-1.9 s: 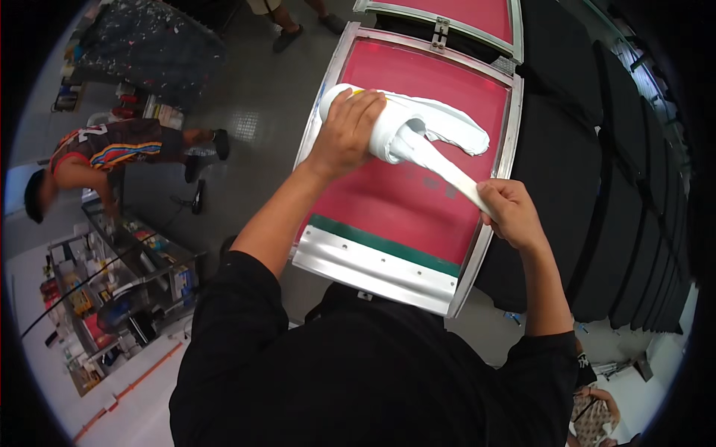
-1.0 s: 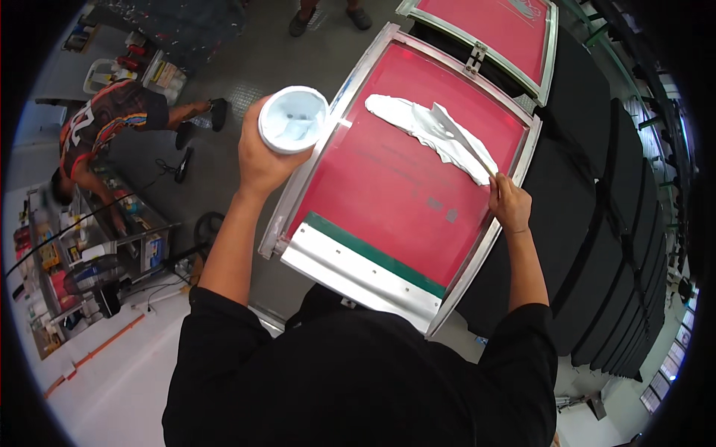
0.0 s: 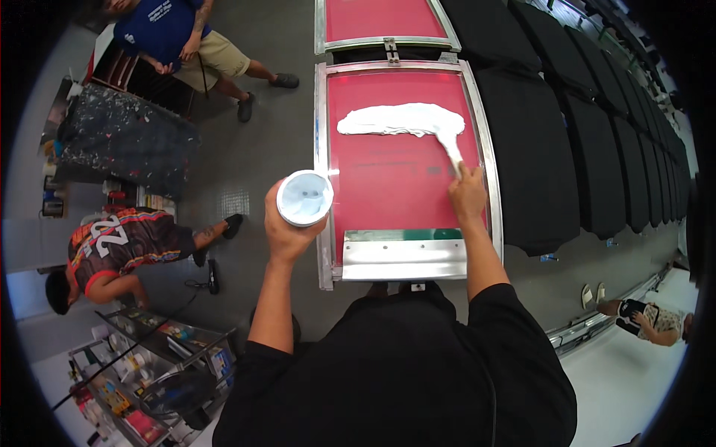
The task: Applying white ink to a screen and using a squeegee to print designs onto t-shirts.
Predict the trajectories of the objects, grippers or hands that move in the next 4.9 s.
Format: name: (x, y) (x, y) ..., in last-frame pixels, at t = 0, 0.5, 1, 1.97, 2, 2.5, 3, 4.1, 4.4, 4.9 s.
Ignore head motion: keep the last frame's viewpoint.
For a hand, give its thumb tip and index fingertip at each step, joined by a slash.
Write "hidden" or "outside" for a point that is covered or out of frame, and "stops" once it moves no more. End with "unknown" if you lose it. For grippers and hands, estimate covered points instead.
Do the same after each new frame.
white ink jar: (304, 198) (317, 199) (333, 180) (277, 290) (268, 305) (189, 411) (105, 393) (160, 372) hidden hidden
ink-coated spatula: (452, 150) (407, 141) (398, 147) (281, 254) (266, 271) (163, 397) (87, 402) (147, 380) hidden hidden
black hair dryer cord: (134, 346) (134, 346) (134, 346) (134, 346) (134, 346) (134, 346) (134, 346) (99, 264) (84, 258) (91, 258)
left hand: (327, 216)/(289, 182) (334, 219)/(300, 182) (348, 198)/(314, 169) (309, 290)/(259, 286) (296, 305)/(250, 303) (196, 405)/(178, 410) (98, 387)/(98, 396) (144, 340)/(149, 349) (139, 330)/(143, 336) (91, 283)/(96, 277)
right hand: (459, 177)/(462, 164) (410, 172)/(418, 166) (427, 172)/(424, 158) (383, 215)/(366, 179) (373, 225)/(356, 194) (212, 326)/(206, 325) (125, 347)/(116, 346) (82, 242)/(84, 247) (78, 244)/(80, 249) (78, 247)/(81, 242)

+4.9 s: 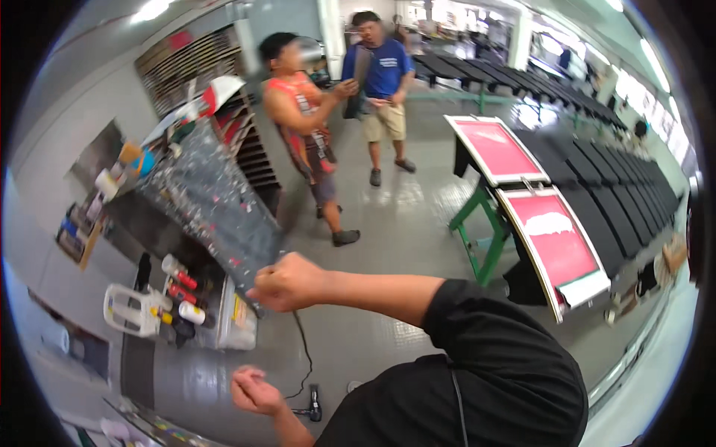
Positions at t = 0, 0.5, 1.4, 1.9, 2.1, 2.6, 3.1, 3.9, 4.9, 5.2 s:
red printing screen with metal frame: (555, 244) (555, 244) (557, 245) (558, 244) (559, 246) (567, 248) (564, 257) stops
black hair dryer cord: (299, 324) (516, 438) stops
left hand: (238, 377)/(245, 368) (314, 219)/(251, 215) (555, 293)/(548, 300) (562, 307)/(548, 308) (559, 306)/(548, 307) (555, 298)/(543, 296) (530, 357)/(522, 365) unknown
right hand: (258, 298)/(273, 291) (440, 308)/(433, 295) (604, 285)/(607, 289) (592, 288)/(596, 289) (593, 286)/(596, 287) (584, 287)/(586, 286) (574, 265)/(577, 260) (550, 284)/(549, 278) (488, 375)/(478, 363) (470, 402)/(460, 390)

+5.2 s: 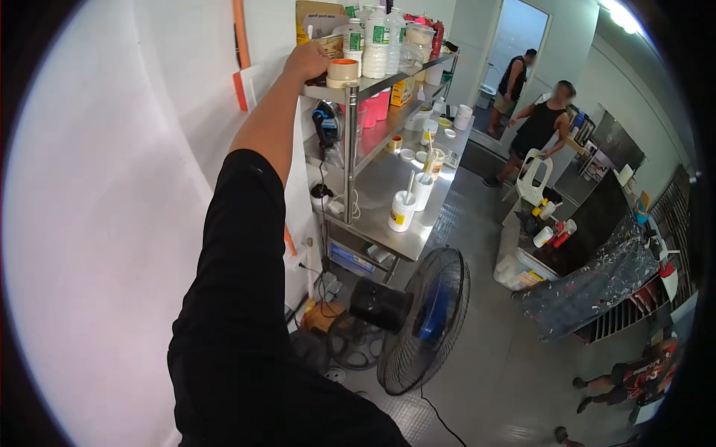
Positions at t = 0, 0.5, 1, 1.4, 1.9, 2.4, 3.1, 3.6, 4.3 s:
white and green paper packet: (329, 39) (328, 25) (325, 25) (323, 18) (446, 46) (499, 121) hidden hidden hidden
left hand: (325, 59)/(322, 54) (328, 44)/(328, 51) (324, 35)/(321, 36) (324, 24)/(314, 26) (428, 29)/(431, 32) (482, 112)/(484, 118) (512, 105)/(509, 110) (603, 299)/(592, 305) outside
right hand: (444, 415)/(450, 413) (429, 403)/(435, 406) (427, 396)/(433, 399) (425, 397)/(429, 399) (421, 397)/(423, 397) outside outside outside outside

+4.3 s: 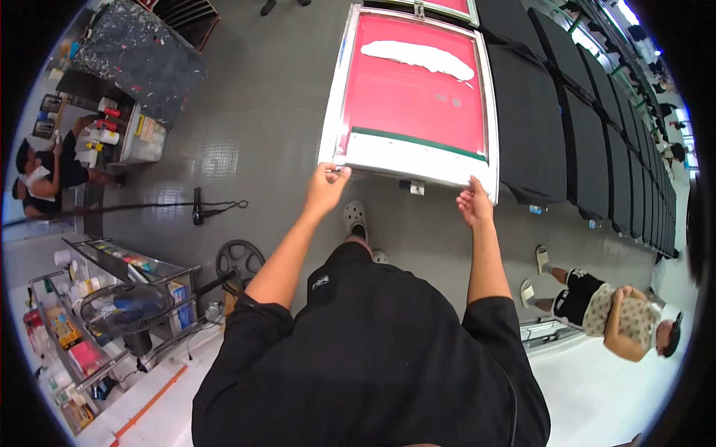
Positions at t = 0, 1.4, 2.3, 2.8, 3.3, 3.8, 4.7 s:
aluminium squeegee with green blade: (416, 156) (407, 31) (410, 45) (417, 38) (412, 53) (416, 147) (419, 52)
left hand: (348, 170)/(336, 170) (412, 211)/(406, 212) (414, 207)/(408, 205) (415, 208)/(409, 208) (417, 205)/(406, 210) (419, 200)/(410, 202) (409, 202)/(408, 207)
right hand: (474, 175)/(465, 189) (435, 43)/(434, 39) (439, 51)/(436, 47) (441, 41)/(438, 33) (442, 64)/(440, 59) (449, 174)/(442, 159) (439, 57)/(436, 51)

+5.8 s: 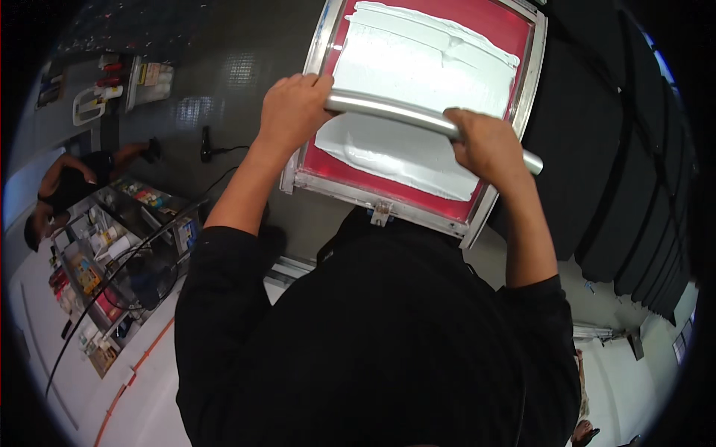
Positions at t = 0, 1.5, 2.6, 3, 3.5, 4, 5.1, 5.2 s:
aluminium squeegee with green blade: (426, 123) (383, 197) (383, 197) (399, 161) (433, 74) (382, 207) (447, 15) (443, 14)
left hand: (333, 109)/(329, 74) (307, 183)/(310, 178) (306, 181)/(314, 174) (317, 145)/(324, 139) (348, 56)/(345, 44) (311, 186)/(316, 180) (386, 4)/outside (388, 108)/(379, 108)
right hand: (463, 139)/(452, 119) (459, 239)/(460, 227) (458, 234)/(461, 221) (472, 206)/(476, 195) (517, 123)/(521, 113) (457, 233)/(458, 228) (519, 64)/(529, 50) (501, 41)/(508, 22)

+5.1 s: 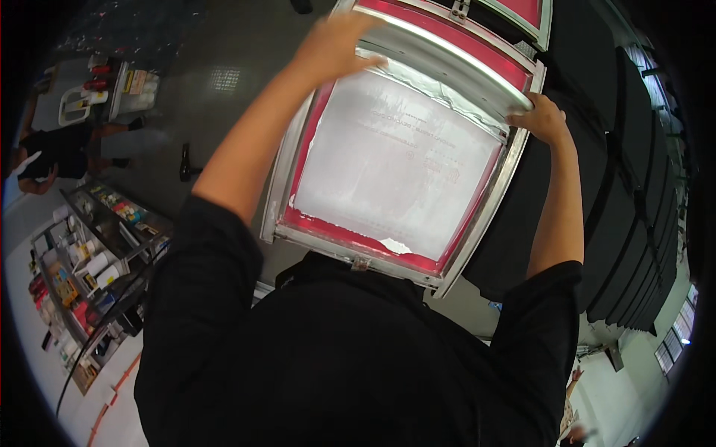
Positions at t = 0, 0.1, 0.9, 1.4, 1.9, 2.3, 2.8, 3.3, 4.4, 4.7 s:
aluminium squeegee with green blade: (443, 67) (438, 62) (366, 228) (404, 162) (409, 123) (373, 222) (363, 253) (368, 242) (397, 175) (437, 102)
left hand: (381, 54)/(374, 33) (371, 170)/(362, 165) (366, 270)/(356, 271) (363, 270)/(356, 273) (358, 276)/(345, 277) (342, 271)/(323, 270) (290, 224)/(291, 224) (297, 220)/(302, 214) (317, 147)/(322, 147) (359, 76)/(359, 61)
right hand: (509, 122)/(521, 104) (495, 99)/(505, 76) (408, 265)/(403, 250) (438, 196)/(440, 180) (445, 157)/(440, 137) (418, 251)/(411, 230) (431, 281)/(436, 266) (435, 279)/(437, 268) (468, 221)/(474, 210) (497, 152)/(509, 145)

